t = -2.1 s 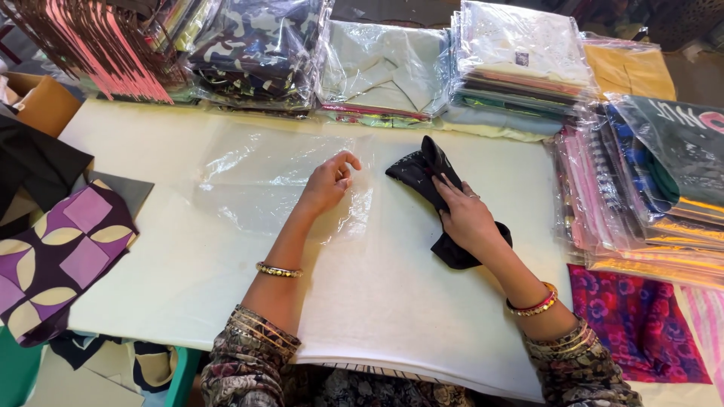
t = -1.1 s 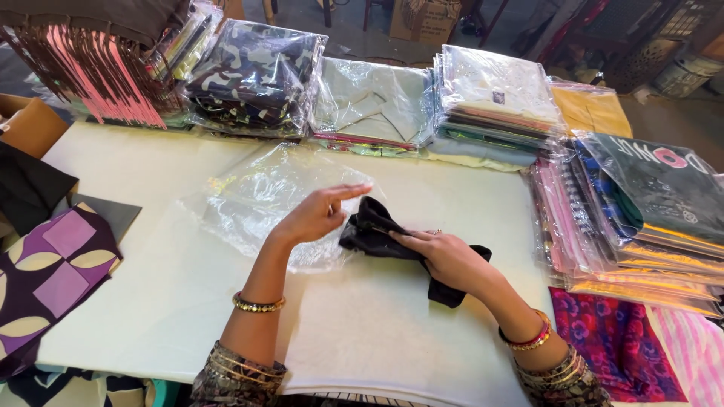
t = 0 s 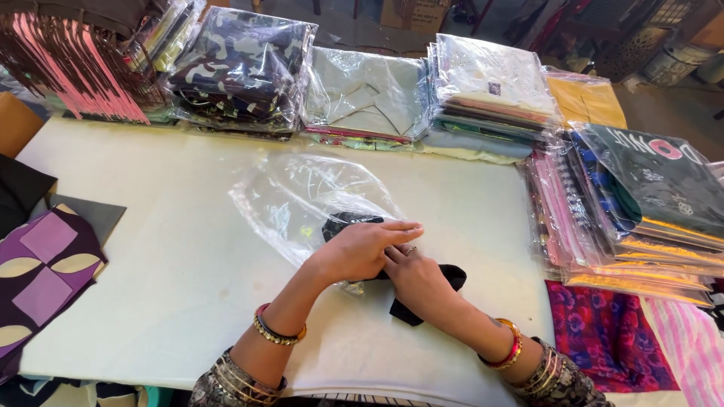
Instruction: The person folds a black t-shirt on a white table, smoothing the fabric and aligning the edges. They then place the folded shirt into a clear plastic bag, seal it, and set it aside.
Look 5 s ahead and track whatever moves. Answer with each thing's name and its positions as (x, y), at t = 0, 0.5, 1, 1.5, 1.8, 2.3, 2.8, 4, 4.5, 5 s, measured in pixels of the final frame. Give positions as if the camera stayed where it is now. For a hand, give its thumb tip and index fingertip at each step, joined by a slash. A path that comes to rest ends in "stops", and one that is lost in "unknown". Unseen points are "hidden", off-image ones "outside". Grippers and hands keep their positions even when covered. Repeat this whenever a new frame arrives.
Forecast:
black folded t-shirt: (390, 260) (391, 211) (425, 209) (430, 233) (418, 242) (435, 234) (428, 236) (410, 218) (415, 262) (423, 266)
clear plastic bag: (317, 215) (367, 159) (428, 183) (408, 211) (401, 218) (407, 217) (407, 222) (395, 209) (399, 247) (408, 254)
left hand: (377, 253)/(420, 228) (419, 251)/(448, 240) (436, 253)/(403, 195) (462, 328)/(457, 309) (469, 363)/(474, 358) (468, 371)/(476, 364) (465, 376)/(477, 369) (429, 324)/(478, 302) (460, 363)/(494, 347) (377, 241)/(382, 223)
right hand: (402, 279)/(386, 259) (415, 228)/(405, 197) (432, 215)/(438, 182) (441, 241)/(430, 219) (436, 239)/(437, 217) (423, 239)/(406, 225) (377, 246)/(365, 214) (403, 242)/(395, 209) (383, 293)/(379, 241) (377, 260)/(384, 220)

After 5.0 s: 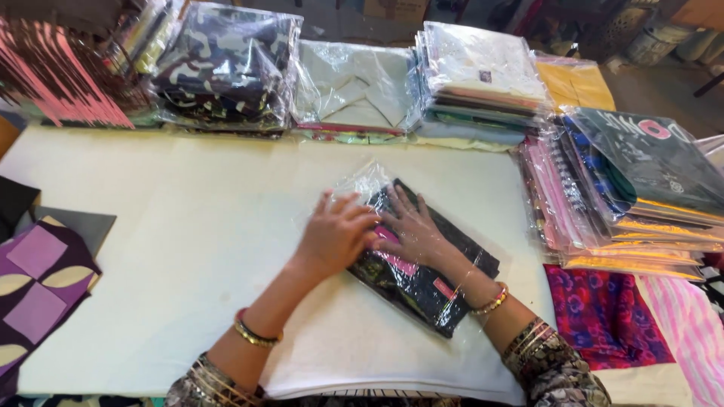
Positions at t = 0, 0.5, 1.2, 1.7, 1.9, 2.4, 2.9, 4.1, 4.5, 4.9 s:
black folded t-shirt: (421, 256) (395, 240) (381, 230) (386, 228) (386, 231) (391, 228) (390, 227) (387, 244) (370, 237) (362, 236)
clear plastic bag: (405, 244) (399, 243) (393, 239) (397, 237) (397, 240) (401, 238) (402, 236) (404, 251) (380, 252) (373, 252)
left hand: (374, 234)/(378, 215) (300, 220)/(299, 195) (297, 214)/(298, 192) (351, 226)/(347, 189) (349, 228)/(345, 189) (327, 208)/(327, 177) (317, 196)/(315, 170) (404, 296)/(419, 250) (339, 262)/(352, 217) (355, 340)/(345, 297)
right hand: (375, 252)/(379, 212) (355, 270)/(350, 223) (339, 255)/(333, 207) (337, 245)/(337, 203) (349, 253)/(344, 209) (363, 267)/(352, 221) (346, 246)/(316, 216) (498, 235)/(492, 219) (451, 246)/(445, 222) (453, 266)/(437, 230)

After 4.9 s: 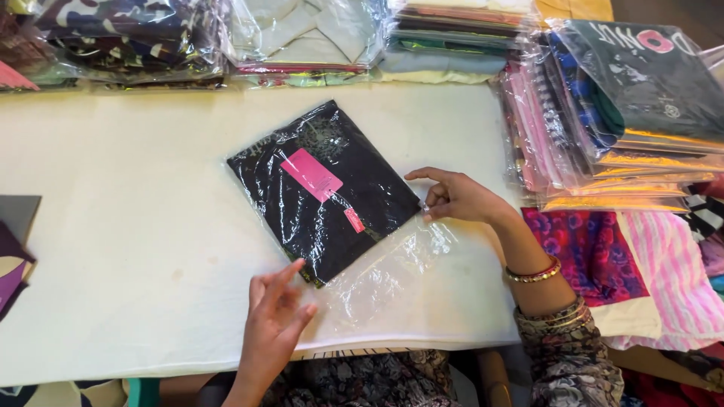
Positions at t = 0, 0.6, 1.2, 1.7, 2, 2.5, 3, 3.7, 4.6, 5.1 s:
clear plastic bag: (337, 210) (332, 207) (319, 191) (322, 198) (319, 195) (321, 194) (323, 193) stops
left hand: (319, 305)/(305, 262) (317, 301)/(303, 259) (287, 276)/(289, 267) (298, 308)/(303, 279) (312, 295)/(313, 268) (270, 279)/(274, 261) (276, 279)/(275, 243) (274, 270)/(282, 259) (282, 252)/(260, 214) (282, 254)/(257, 210)
right hand: (423, 219)/(406, 181) (427, 212)/(414, 190) (414, 202)/(417, 201) (421, 231)/(408, 229) (411, 228)/(401, 223) (400, 257)/(390, 252) (403, 248)/(401, 245) (409, 245)/(407, 244) (400, 252)/(398, 203) (389, 270)/(372, 236)

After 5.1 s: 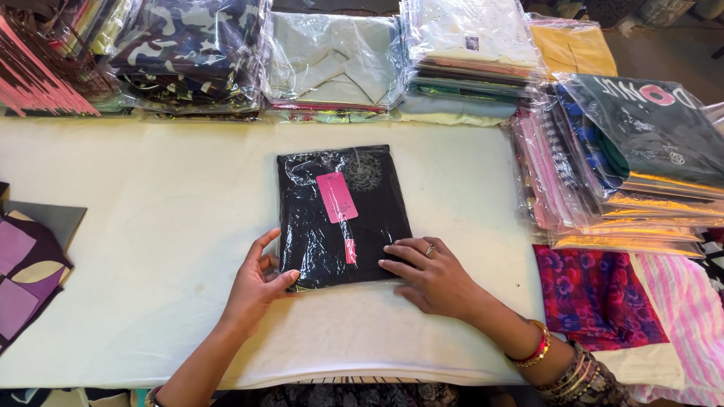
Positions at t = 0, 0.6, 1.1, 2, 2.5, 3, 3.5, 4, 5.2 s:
black folded t-shirt: (344, 217) (343, 216) (347, 219) (341, 221) (364, 226) (372, 230) (373, 231) (680, 38) (664, 119)
clear plastic bag: (344, 219) (343, 217) (347, 221) (341, 222) (364, 228) (372, 232) (373, 232) (680, 38) (664, 119)
left hand: (297, 273)/(278, 230) (293, 273)/(274, 228) (296, 280)/(281, 231) (301, 288)/(282, 234) (297, 299)/(267, 256) (316, 285)/(312, 273) (324, 281)/(309, 238) (550, 113)/(580, 60) (637, 222)/(669, 175)
right hand: (398, 295)/(384, 261) (414, 266)/(401, 252) (430, 264)/(426, 227) (402, 250)/(403, 219) (422, 260)/(426, 228) (432, 265)/(436, 236) (428, 265)/(430, 221) outside (699, 185)/outside

